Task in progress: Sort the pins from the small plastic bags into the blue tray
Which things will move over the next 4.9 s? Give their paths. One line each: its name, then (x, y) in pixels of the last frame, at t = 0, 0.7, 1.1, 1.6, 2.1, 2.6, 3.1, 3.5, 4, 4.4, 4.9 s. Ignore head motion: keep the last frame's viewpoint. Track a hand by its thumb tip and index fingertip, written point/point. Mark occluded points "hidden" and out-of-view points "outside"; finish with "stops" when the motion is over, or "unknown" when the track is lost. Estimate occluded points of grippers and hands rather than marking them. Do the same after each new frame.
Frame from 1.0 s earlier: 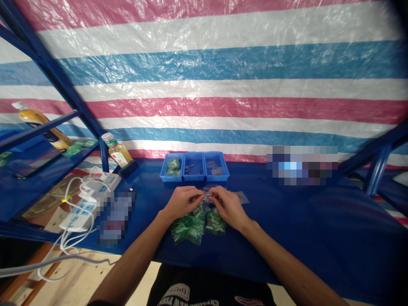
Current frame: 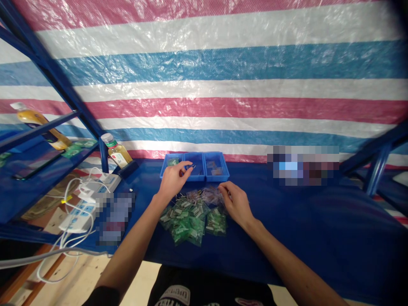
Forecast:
small green plastic bag of pins: (216, 222) (215, 219) (220, 213) (208, 201) (208, 198) (208, 196) (207, 199) (208, 197) stops
left hand: (192, 169)/(192, 165) (195, 189)/(197, 188) (197, 191)/(200, 189) (208, 205)/(202, 207) (207, 203)/(202, 202) (206, 200)/(204, 200) (206, 201)/(202, 203) (207, 200)/(200, 202) (207, 200)/(205, 197) stops
right hand: (221, 188)/(219, 192) (214, 232)/(221, 216) (215, 216)/(226, 219) (209, 204)/(214, 204) (211, 201)/(212, 205) (211, 201)/(211, 200) (212, 202)/(211, 205) (213, 199)/(214, 203) (210, 201)/(214, 202) (211, 199)/(217, 206) (210, 199)/(217, 205)

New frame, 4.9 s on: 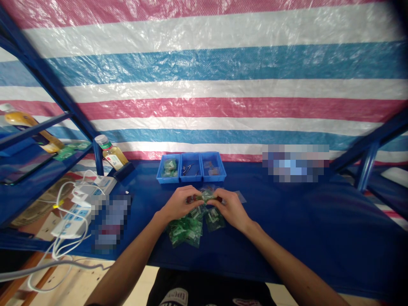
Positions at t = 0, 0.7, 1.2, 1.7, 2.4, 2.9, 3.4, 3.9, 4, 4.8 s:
left hand: (204, 203)/(202, 199) (206, 203)/(197, 204) (204, 203)/(201, 204) (204, 203)/(199, 205) (205, 204)/(200, 205) (204, 204)/(201, 203) (205, 204)/(205, 199) (199, 197)/(208, 192) (201, 198)/(208, 192) (204, 203)/(201, 200)
right hand: (207, 200)/(214, 206) (209, 200)/(213, 205) (207, 202)/(209, 201) (207, 203)/(211, 206) (208, 202)/(214, 209) (206, 203)/(211, 206) (207, 202)/(207, 205) (211, 196)/(214, 182) (210, 197)/(212, 184) (208, 200)/(213, 207)

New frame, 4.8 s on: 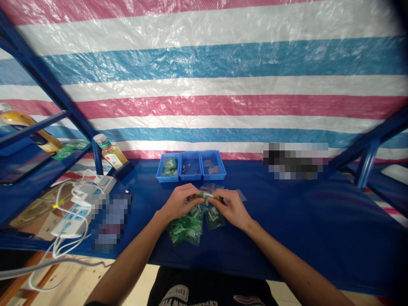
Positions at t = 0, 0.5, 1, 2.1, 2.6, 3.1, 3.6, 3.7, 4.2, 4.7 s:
small green plastic bag of pins: (206, 196) (206, 195) (162, 164) (169, 167) stops
black smartphone: (296, 162) (296, 162) (283, 159) (292, 163) (295, 165) (295, 165) (293, 164) (293, 164) (290, 161) (290, 161)
left hand: (204, 202)/(201, 199) (204, 201)/(195, 202) (167, 169)/(160, 159) (172, 174)/(174, 168) (171, 173)/(173, 167) (171, 172)/(172, 167) (172, 173)/(175, 170) (175, 176)/(178, 173) (182, 182)/(185, 180) (183, 182)/(186, 180)
right hand: (208, 199)/(213, 206) (206, 201)/(212, 206) (276, 161)/(289, 155) (276, 172)/(320, 155) (277, 173)/(328, 157) (278, 172)/(329, 158) (277, 172)/(327, 157) (278, 171)/(325, 157) (278, 166)/(323, 154) (278, 167)/(321, 155)

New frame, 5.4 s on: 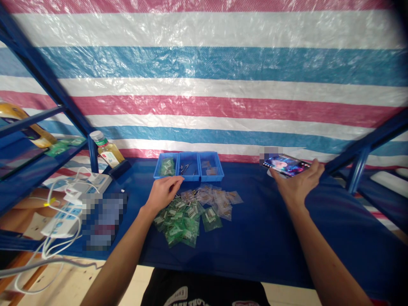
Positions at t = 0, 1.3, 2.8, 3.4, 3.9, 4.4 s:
small green plastic bag of pins: hidden hidden (207, 207) (202, 194) (202, 196) (204, 190)
left hand: (181, 184)/(184, 180) (183, 185)/(186, 183) (192, 193)/(195, 189) (198, 197)/(190, 203) (198, 200)/(196, 196) (190, 192)/(200, 189)
right hand: (274, 170)/(317, 160) (278, 166)/(327, 160) (208, 201)/(204, 202) (204, 196)/(204, 194) (202, 198)/(205, 205) (205, 194)/(209, 175)

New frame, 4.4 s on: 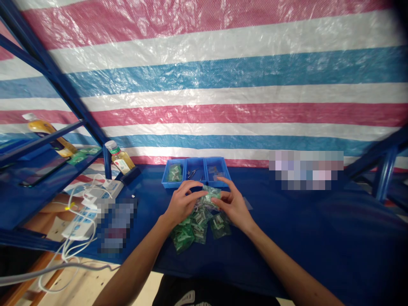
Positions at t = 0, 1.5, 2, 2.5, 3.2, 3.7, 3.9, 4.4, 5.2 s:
small green plastic bag of pins: (211, 196) (209, 201) (208, 204) (208, 200) (206, 202) (208, 201) (207, 198) (206, 194) (173, 172)
left hand: (198, 197)/(207, 194) (208, 208)/(203, 204) (207, 208)/(206, 203) (206, 207)/(197, 208) (199, 198)/(205, 198) (207, 207)/(200, 208) (206, 203)/(198, 207) (202, 197)/(196, 202) (172, 174)/(173, 173)
right hand: (212, 199)/(216, 180) (210, 201)/(217, 210) (209, 204)/(213, 211) (208, 204)/(213, 209) (213, 199)/(214, 201) (210, 202)/(216, 208) (209, 203)/(210, 203) (210, 201)/(210, 194) (215, 195)/(215, 199)

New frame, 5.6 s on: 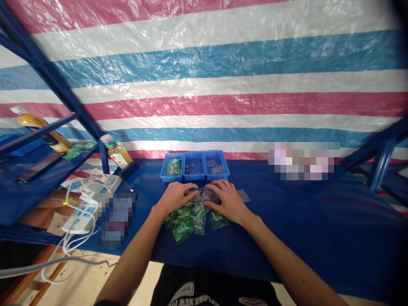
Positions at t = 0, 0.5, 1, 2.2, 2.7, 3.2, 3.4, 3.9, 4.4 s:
right hand: (207, 202)/(205, 187) (216, 193)/(216, 196) (213, 190)/(211, 189) (205, 187)/(202, 187) (204, 188)/(202, 189) (208, 191)/(202, 192) (205, 192)/(201, 193) (204, 192)/(202, 190) (206, 191)/(204, 193)

